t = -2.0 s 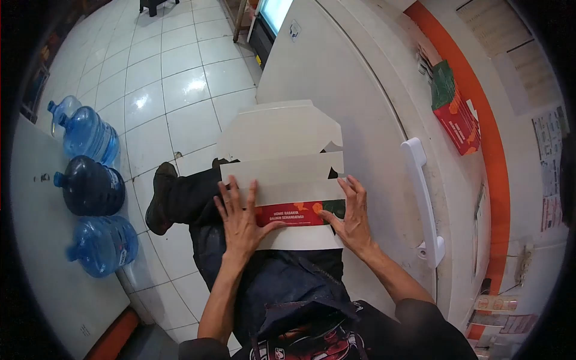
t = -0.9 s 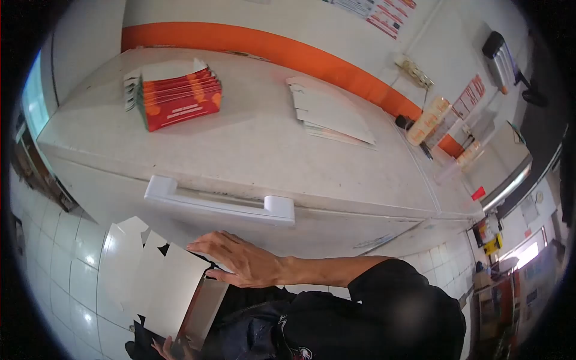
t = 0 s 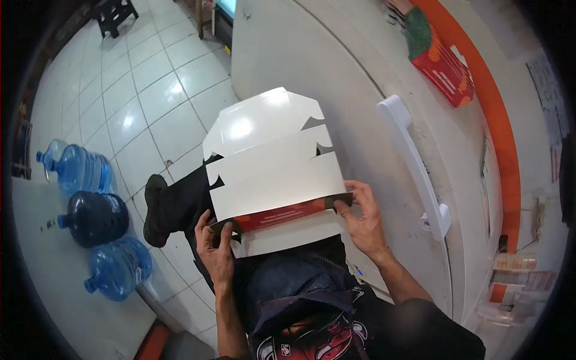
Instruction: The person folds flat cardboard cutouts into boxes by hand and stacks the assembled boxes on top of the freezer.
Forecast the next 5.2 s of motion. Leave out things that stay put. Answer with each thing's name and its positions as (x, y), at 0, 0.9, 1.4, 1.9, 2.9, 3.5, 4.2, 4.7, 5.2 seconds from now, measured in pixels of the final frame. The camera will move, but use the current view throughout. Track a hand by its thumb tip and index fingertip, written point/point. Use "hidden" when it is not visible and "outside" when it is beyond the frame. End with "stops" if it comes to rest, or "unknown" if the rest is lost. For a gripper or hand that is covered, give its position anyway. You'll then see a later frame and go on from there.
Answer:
white cardboard box cutout with red and green print: (273, 169) (279, 171) (272, 173) (270, 170) (274, 182) (259, 185) (273, 190) stops
left hand: (226, 225)/(219, 218) (258, 233)/(250, 238) (269, 235)/(254, 222) (268, 241)/(248, 226) (256, 253)/(223, 215) (260, 243)/(261, 235) (244, 244)/(250, 238) (211, 235)/(241, 229) (239, 251)/(253, 240)
right hand: (336, 204)/(342, 197) (292, 222)/(292, 223) (342, 186)/(330, 197) (362, 179)/(359, 167) (351, 192)/(348, 187) (323, 207)/(325, 198) (327, 209)/(328, 213) (330, 208)/(330, 213) (324, 215)/(327, 219)

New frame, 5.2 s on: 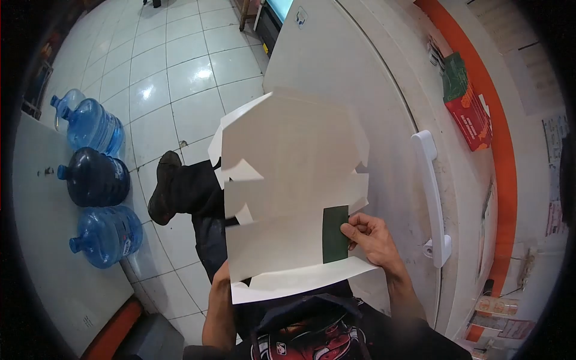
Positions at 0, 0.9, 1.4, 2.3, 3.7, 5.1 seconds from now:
white cardboard box cutout with red and green print: (295, 193) (294, 190) (259, 173) (290, 178) (285, 184) (266, 173)
left hand: (251, 246)/(265, 237) (258, 217)/(271, 241) (233, 202)/(249, 220) (222, 214)/(265, 205) (261, 250)/(245, 219) (321, 209)/(324, 205)
right hand: (342, 226)/(343, 230) (346, 222)/(342, 224) (340, 225)/(345, 213) (341, 214)/(335, 215) (352, 205)/(345, 194) (341, 227)/(337, 207)

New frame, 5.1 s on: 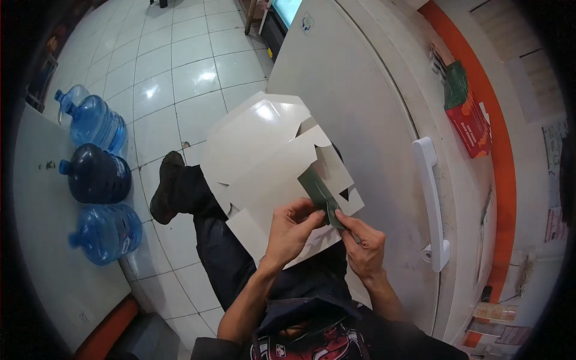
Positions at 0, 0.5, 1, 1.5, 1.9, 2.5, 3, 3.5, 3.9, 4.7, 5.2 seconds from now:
white cardboard box cutout with red and green print: (270, 175) (266, 174) (281, 174) (267, 179) (256, 186) (244, 170) (238, 174) stops
left hand: (323, 212)/(326, 208) (330, 221)/(334, 215) (286, 243)/(312, 225) (231, 222)/(240, 206) (231, 232)/(240, 217) (260, 217)/(261, 205) (268, 212)/(267, 203) (267, 207)/(265, 202) (270, 204)/(271, 196) (222, 204)/(210, 191) (271, 242)/(266, 226)
right hand: (343, 230)/(339, 210) (338, 221)/(338, 204) (355, 195)/(358, 181) (327, 220)/(344, 188) (307, 263)/(324, 217) (301, 235)/(297, 229) (290, 201)/(290, 195) (289, 207)/(288, 199) (284, 205)/(281, 199) (298, 190)/(295, 192) (297, 195)/(292, 196)

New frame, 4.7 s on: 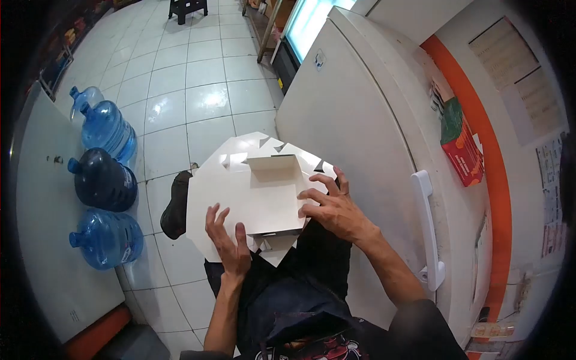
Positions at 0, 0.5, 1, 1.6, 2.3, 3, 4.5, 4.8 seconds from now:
white cardboard box cutout with red and green print: (250, 198) (252, 197) (264, 165) (516, 109) (462, 139) stops
white cardboard box cutout with red and green print: (292, 155) (292, 155) (292, 155) (292, 155) (292, 155) (276, 192) (285, 172) (294, 180)
left hand: (239, 224)/(227, 211) (279, 263)/(276, 247) (269, 254)/(274, 230) (266, 256)/(274, 232) (270, 256)/(275, 233) (263, 252)/(283, 242) (272, 214)/(274, 213) (289, 216)/(292, 217)
right hand: (308, 215)/(306, 217) (307, 220)/(302, 221) (317, 204)/(314, 198) (515, 156)/(518, 144) (468, 125)/(464, 128) (387, 168)/(387, 149) (312, 227)/(327, 214) (297, 223)/(296, 233)

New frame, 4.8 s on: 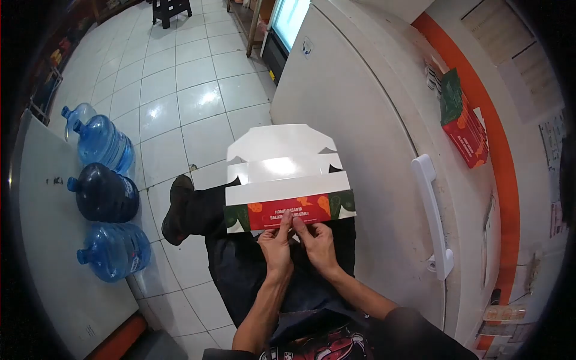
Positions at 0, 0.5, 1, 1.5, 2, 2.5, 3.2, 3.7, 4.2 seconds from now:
white cardboard box cutout with red and green print: (286, 178) (304, 178) (308, 176) (311, 178) (310, 183) (307, 184) (312, 191) (303, 192) (289, 193)
left hand: (286, 214)/(290, 215) (271, 221)/(281, 223) (267, 228)/(283, 231) (223, 226)/(253, 219) (248, 225)/(252, 213) (268, 235)/(251, 210) (267, 230)/(260, 221) (306, 231)/(296, 224) (263, 215)/(253, 211)
right hand: (295, 221)/(295, 231) (338, 208)/(325, 218) (364, 208)/(346, 213) (374, 215)/(363, 217) (398, 210)/(364, 216) (369, 216)/(363, 202) (360, 220)/(362, 197) (316, 236)/(335, 209) (332, 228)/(337, 216)

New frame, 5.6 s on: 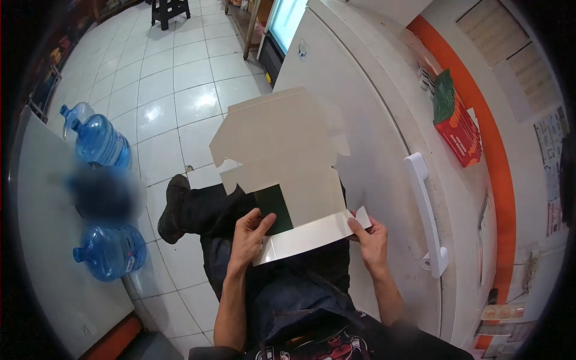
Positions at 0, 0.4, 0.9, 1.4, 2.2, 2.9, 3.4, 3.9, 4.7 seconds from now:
white cardboard box cutout with red and green print: (286, 178) (286, 181) (284, 183) (277, 173) (298, 174) (295, 175) (292, 176) (283, 186) (284, 191)
left hand: (274, 217)/(274, 220) (275, 213)/(276, 218) (286, 234)/(273, 223) (282, 232)/(275, 224) (259, 222)/(248, 214) (263, 227)/(256, 217) (270, 232)/(256, 226) (268, 235)/(252, 219) (274, 227)/(270, 218)
right hand: (351, 221)/(350, 214) (342, 224)/(341, 218) (360, 209)/(342, 212) (339, 187)/(338, 177) (334, 212)/(340, 207) (333, 213)/(337, 207) (320, 229)/(338, 199) (341, 210)/(337, 209) (345, 236)/(344, 209)

